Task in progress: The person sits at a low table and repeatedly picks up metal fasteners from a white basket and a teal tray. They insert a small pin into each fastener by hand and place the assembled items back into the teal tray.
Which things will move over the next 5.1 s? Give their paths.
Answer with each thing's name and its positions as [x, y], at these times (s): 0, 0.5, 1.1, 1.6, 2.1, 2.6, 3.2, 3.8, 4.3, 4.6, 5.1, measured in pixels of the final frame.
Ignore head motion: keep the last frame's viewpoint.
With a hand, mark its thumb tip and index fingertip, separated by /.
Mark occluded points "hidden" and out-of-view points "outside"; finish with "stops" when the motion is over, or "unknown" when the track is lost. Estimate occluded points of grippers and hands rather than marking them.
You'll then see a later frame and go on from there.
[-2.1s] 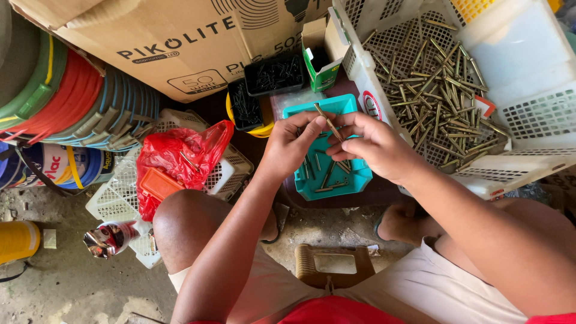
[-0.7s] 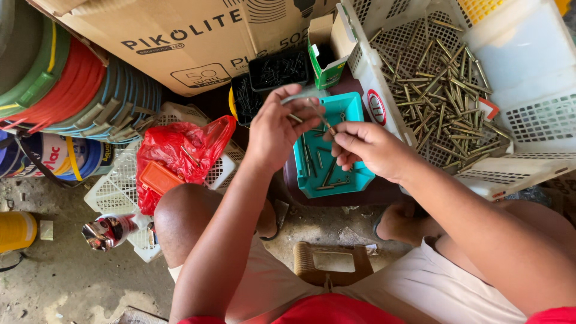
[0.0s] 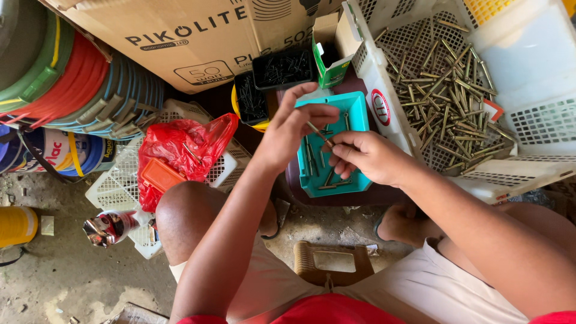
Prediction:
brass anchor bolt: [320, 135] [330, 125] [329, 123] [296, 107] [286, 101] [285, 104] [290, 103] [289, 95] stops
left hand: [304, 115]/[313, 84] [323, 110]/[340, 112] [326, 113]/[334, 108] [297, 112]/[308, 113] [283, 101]/[299, 106] [284, 105]/[299, 105] [285, 106]/[302, 105] [292, 98]/[304, 99] [288, 97]/[300, 97] stops
right hand: [335, 149]/[325, 150] [338, 142]/[324, 137] [335, 141]/[322, 127] [330, 135]/[328, 138] [332, 130]/[335, 132] [357, 99]/[355, 96] [372, 93]/[367, 89] [325, 148]/[327, 132] [329, 130]/[331, 120] [325, 138]/[323, 128] [329, 135]/[328, 137]

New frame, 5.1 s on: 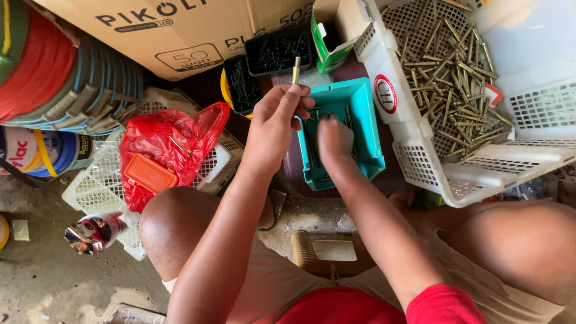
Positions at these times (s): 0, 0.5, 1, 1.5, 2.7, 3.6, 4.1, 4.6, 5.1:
brass anchor bolt: [295, 83] [301, 84] [310, 86] [349, 108] [326, 94] [331, 102] [345, 125] stops
small metal nut: hidden hidden hidden hidden hidden [356, 111] [362, 123] stops
left hand: [294, 89]/[309, 92] [296, 88]/[312, 101] [303, 92]/[314, 96] [343, 112]/[338, 125] [319, 98]/[330, 108] [322, 108]/[328, 114] [335, 128]/[339, 132] stops
right hand: [327, 124]/[326, 126] [332, 121]/[332, 129] [336, 97]/[329, 98] [360, 101]/[357, 95] [340, 138]/[343, 142] [358, 119]/[358, 103] [367, 126]/[365, 116] [367, 119]/[364, 117] [360, 126]/[361, 118]

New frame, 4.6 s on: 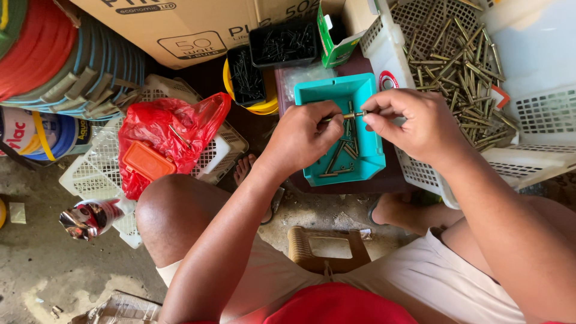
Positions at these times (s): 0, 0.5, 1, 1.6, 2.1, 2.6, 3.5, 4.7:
brass anchor bolt: [346, 116] [345, 118] [350, 126] [350, 126] [360, 122] stops
small metal nut: [364, 113] [361, 114] [361, 124] [359, 125] hidden hidden hidden hidden
left hand: [339, 118]/[340, 124] [337, 118]/[337, 126] [346, 126]/[339, 138] [345, 125]/[339, 136] [352, 121]/[347, 130] [352, 125]/[344, 136] stops
right hand: [369, 111]/[367, 108] [362, 118]/[364, 109] [366, 109]/[373, 131] [364, 115]/[364, 121] [368, 113]/[370, 124] [370, 111]/[374, 130] stops

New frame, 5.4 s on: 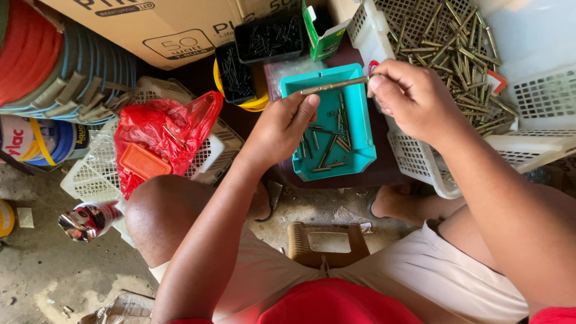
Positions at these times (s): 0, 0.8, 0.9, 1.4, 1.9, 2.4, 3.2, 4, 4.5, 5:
brass anchor bolt: [334, 86] [323, 92] [328, 92] [499, 56] hidden hidden hidden hidden hidden hidden
small metal nut: [369, 79] [357, 96] hidden hidden hidden hidden hidden hidden hidden hidden
left hand: [315, 99]/[308, 123] [283, 78]/[294, 110] [290, 81]/[301, 112] [317, 92]/[314, 96] [304, 85]/[304, 89] [300, 81]/[302, 88] [301, 81]/[300, 89] [296, 79]/[296, 88] [293, 78]/[293, 86] [270, 58]/[280, 72]
right hand: [375, 84]/[377, 100] [365, 90]/[369, 124] [366, 89]/[368, 122] [483, 57]/[480, 59] [366, 108]/[373, 88] [333, 146]/[330, 143] [321, 134]/[329, 134] [328, 149]/[332, 154] [329, 137]/[329, 137] [313, 107]/[323, 116]

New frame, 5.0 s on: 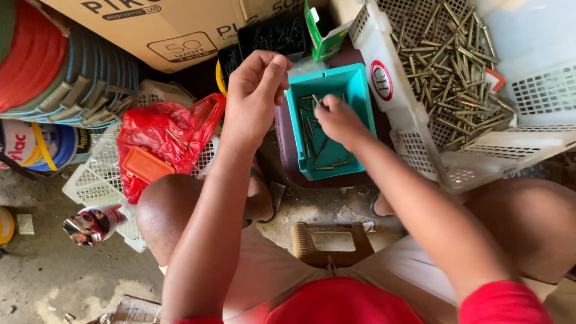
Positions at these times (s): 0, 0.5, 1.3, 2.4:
brass anchor bolt: [318, 102] [326, 96] [344, 85] [356, 104]
short brass sleeve: hidden hidden [328, 85] [336, 99]
left hand: [280, 58]/[290, 72] [278, 55]/[286, 69] [328, 90]/[329, 83] [331, 102]/[341, 92]
right hand: [317, 107]/[327, 115] [324, 107]/[320, 112] [335, 100]/[336, 105] [364, 109]/[360, 107]

